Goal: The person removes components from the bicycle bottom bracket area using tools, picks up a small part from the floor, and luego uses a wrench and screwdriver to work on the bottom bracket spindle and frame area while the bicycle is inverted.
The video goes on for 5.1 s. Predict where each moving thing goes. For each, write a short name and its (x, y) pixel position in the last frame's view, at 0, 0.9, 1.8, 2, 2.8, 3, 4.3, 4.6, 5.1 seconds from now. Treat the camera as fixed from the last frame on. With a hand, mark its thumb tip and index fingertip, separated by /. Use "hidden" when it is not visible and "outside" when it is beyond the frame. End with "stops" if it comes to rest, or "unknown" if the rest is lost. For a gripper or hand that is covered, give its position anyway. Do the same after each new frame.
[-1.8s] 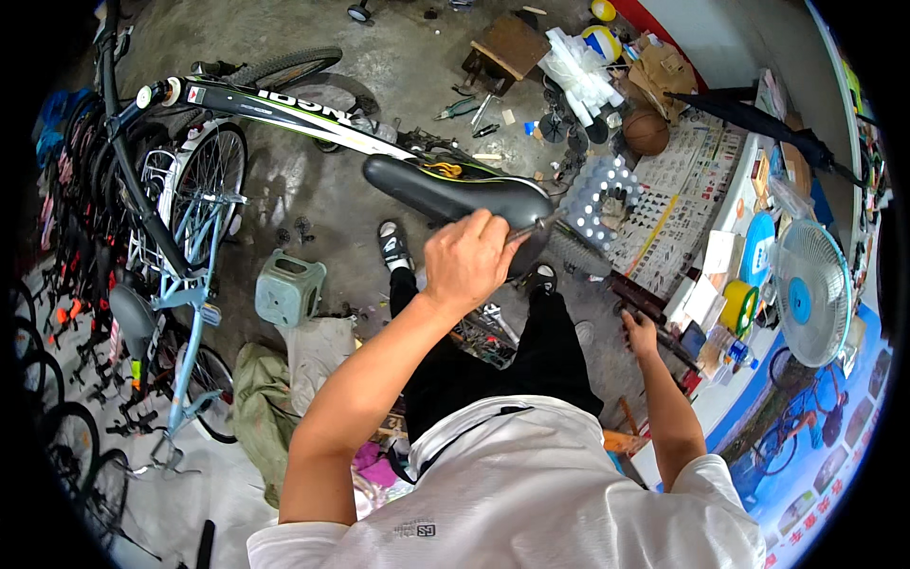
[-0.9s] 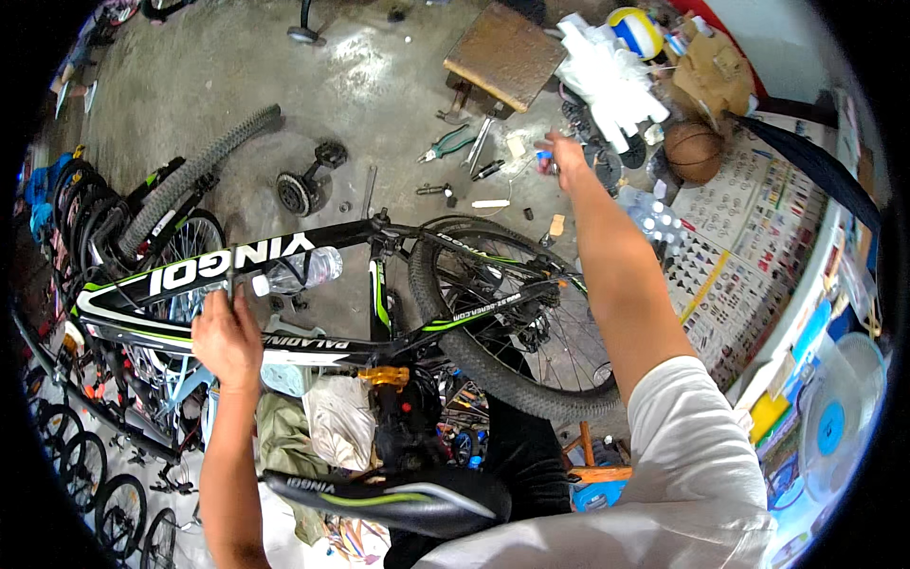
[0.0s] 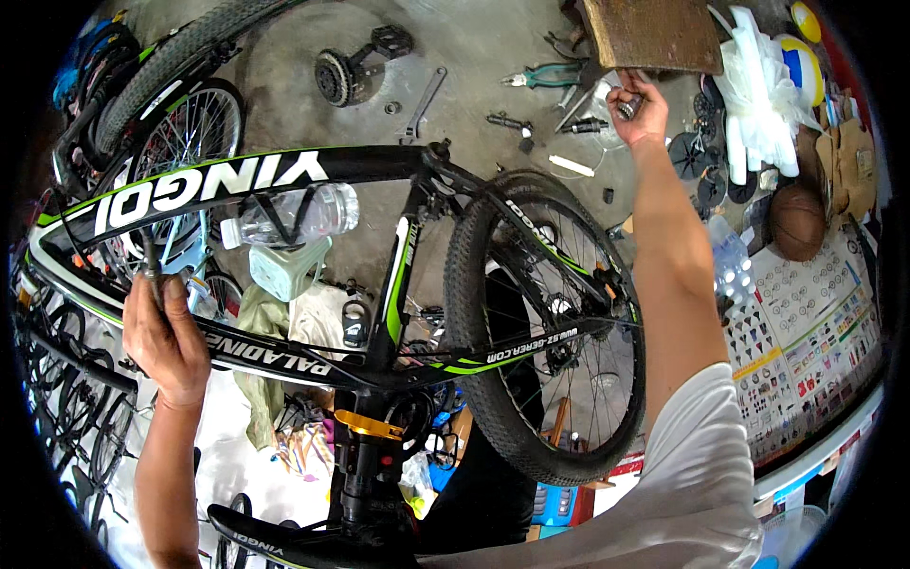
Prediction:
long metal bolt rod: (151, 263) (235, 215) hidden hidden hidden (66, 110) (345, 234) (366, 218) (395, 205)
silver bottom bracket socket tool: (628, 105) (740, 474) hidden hidden hidden hidden (417, 362) (431, 228) (440, 175)
small brown wooden stool: (647, 36) (804, 354) (402, 483) (401, 447) (357, 313) (347, 274) (368, 304) stops
left hand: (167, 284)/(161, 273) (231, 249)/(213, 261) (217, 203)/(202, 202) (195, 183)/(177, 182) (64, 150)/(56, 130) (78, 132)/(69, 127) (348, 250)/(353, 242) (360, 232)/(368, 223) (386, 214)/(392, 212)
right hand: (637, 79)/(627, 71) (802, 423)/(775, 420) (416, 470)/(403, 475) (371, 430)/(364, 440) (356, 287)/(354, 287) (362, 287)/(359, 284) (408, 361)/(415, 350) (415, 238)/(441, 212) (431, 175)/(449, 162)

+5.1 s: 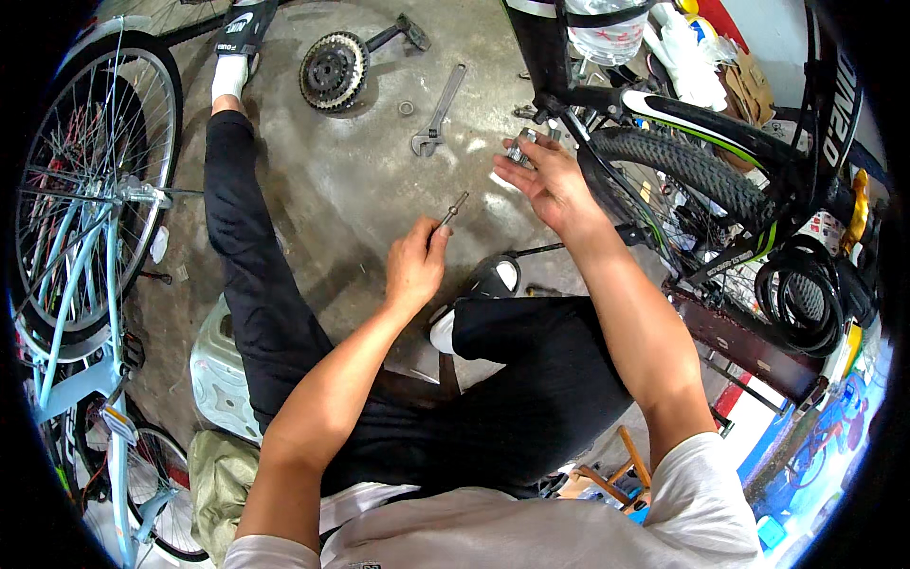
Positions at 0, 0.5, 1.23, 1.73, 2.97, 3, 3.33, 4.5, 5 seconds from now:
long metal bolt rod: (451, 213) (463, 147) (497, 118) (498, 111) (505, 108) (505, 110) (506, 161) (513, 148) (512, 145)
silver bottom bracket socket tool: (522, 147) (494, 170) (531, 127) stops
left hand: (443, 226)/(440, 231) (459, 166)/(465, 173) (513, 130)/(511, 135) (515, 124)/(514, 130) (513, 128)/(518, 128) (512, 131)/(517, 129) (497, 180)/(500, 173) (514, 160)/(504, 149) (505, 157)/(501, 150)
right hand: (521, 141)/(524, 135) (475, 189)/(491, 161) (532, 122)/(526, 128) (528, 119)/(530, 127) (529, 115)/(521, 127) (529, 115)/(522, 127) (533, 113)/(529, 124) stops

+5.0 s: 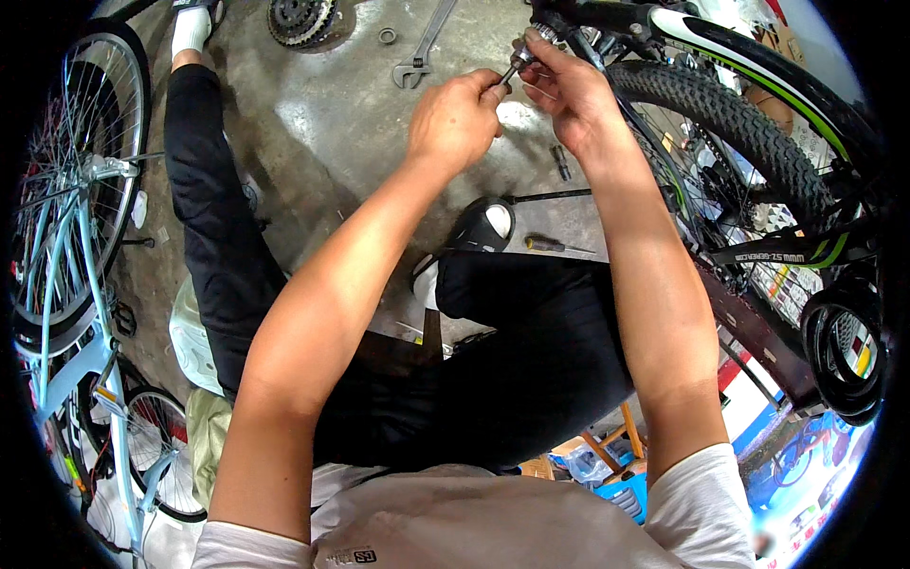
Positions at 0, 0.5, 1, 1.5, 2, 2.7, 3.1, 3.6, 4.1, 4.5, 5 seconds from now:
long metal bolt rod: (508, 75) (508, 76) (503, 81) (501, 82) (502, 81) (501, 79) (503, 86) (502, 80) (501, 87) (493, 97) (502, 89)
silver bottom bracket socket tool: (532, 47) (530, 50) (530, 46) (528, 47) (529, 49) (528, 50) (529, 52) (527, 52) (523, 55) (517, 60) (528, 52)
left hand: (497, 89)/(494, 81) (501, 90)/(500, 88) (494, 98)/(482, 100) (503, 108)/(480, 107) (498, 101)/(486, 108) (493, 102)/(485, 94) (491, 102)/(489, 105) (492, 93)/(491, 103) (504, 104)/(497, 108) (492, 116)/(487, 121) (497, 107)/(494, 111)
right hand: (528, 37)/(530, 53) (528, 37)/(530, 54) (527, 37)/(527, 55) (526, 37)/(527, 54) (526, 37)/(525, 52) (527, 37)/(525, 51) (531, 40)/(525, 55) (538, 34)/(532, 54) (531, 40)/(529, 58) (507, 57)/(508, 72) (521, 51)/(519, 64)

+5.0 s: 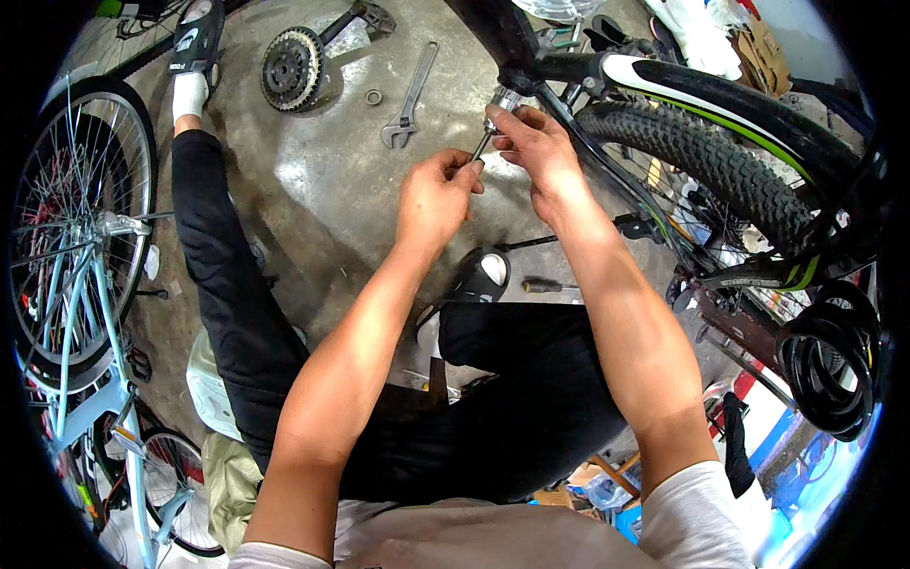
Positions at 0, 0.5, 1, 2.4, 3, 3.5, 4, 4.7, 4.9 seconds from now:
left hand: (477, 166)/(476, 169) (474, 160)/(469, 161) (473, 159)/(459, 155) (470, 162)/(461, 161) (467, 159)/(462, 157) (463, 161)/(463, 162) (466, 165)/(460, 167) (470, 164)/(459, 171) (479, 166)/(464, 175)
right hand: (493, 110)/(495, 121) (509, 95)/(506, 116) stops

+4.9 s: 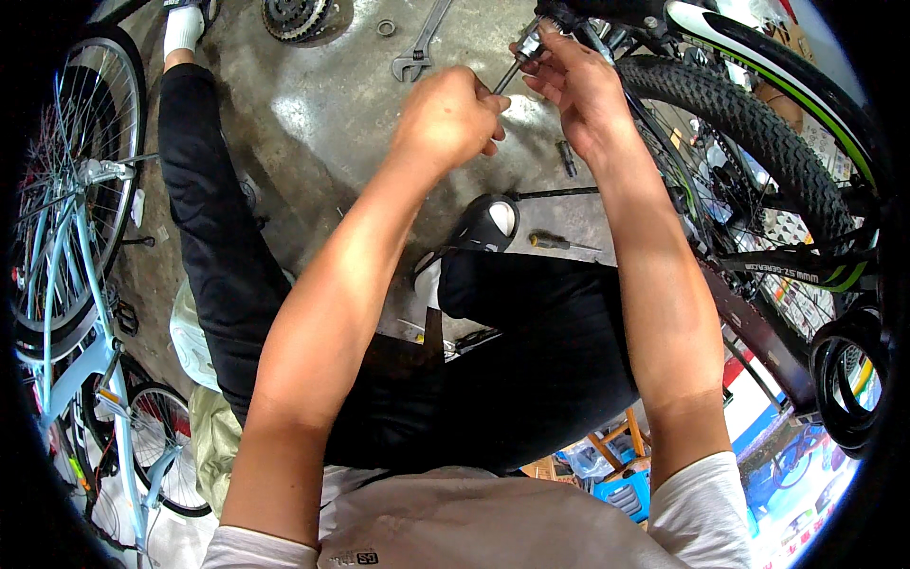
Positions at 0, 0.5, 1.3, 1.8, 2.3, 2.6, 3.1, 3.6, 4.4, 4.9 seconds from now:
left hand: (503, 103)/(484, 111) (504, 99)/(492, 109) (498, 94)/(488, 102) (494, 99)/(487, 107) (503, 92)/(494, 101) (498, 97)/(492, 110) (510, 99)/(497, 112) (501, 94)/(509, 113) (506, 95)/(516, 114) (514, 102)/(505, 116)
right hand: (544, 29)/(540, 47) (545, 29)/(539, 47) (543, 22)/(535, 39) (546, 28)/(538, 44) (549, 26)/(538, 41) (552, 35)/(536, 46) (559, 29)/(534, 36) (579, 43)/(544, 60) (562, 42)/(533, 55) (548, 38)/(539, 57)

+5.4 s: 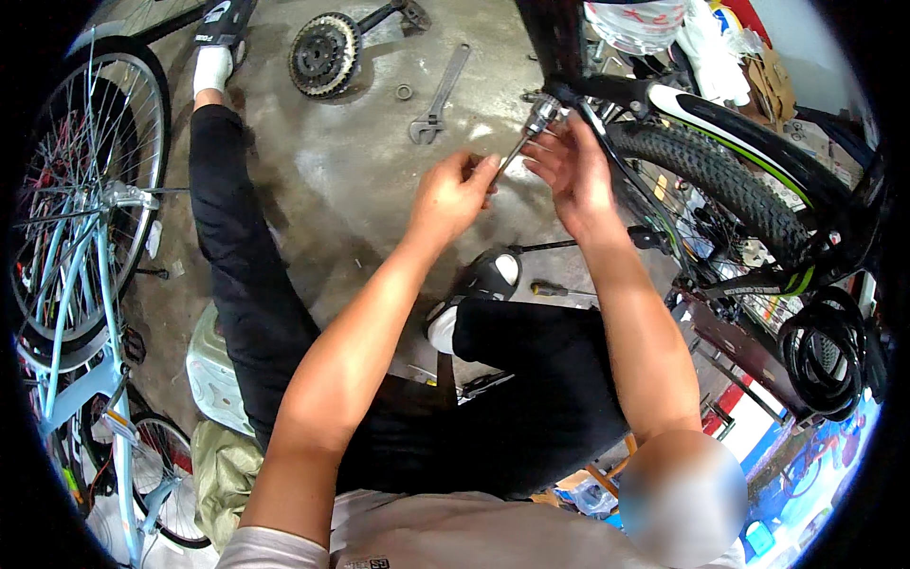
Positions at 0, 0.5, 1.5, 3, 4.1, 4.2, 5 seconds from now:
left hand: (495, 161)/(483, 171) (391, 226)/(388, 231) (301, 254)/(316, 252) (315, 256)/(324, 255) (386, 242)/(397, 241) (387, 240)/(398, 240) (485, 182)/(471, 160)
right hand: (576, 116)/(538, 124) (462, 236)/(472, 229) (536, 334)/(538, 332) (526, 370)/(525, 373) unknown

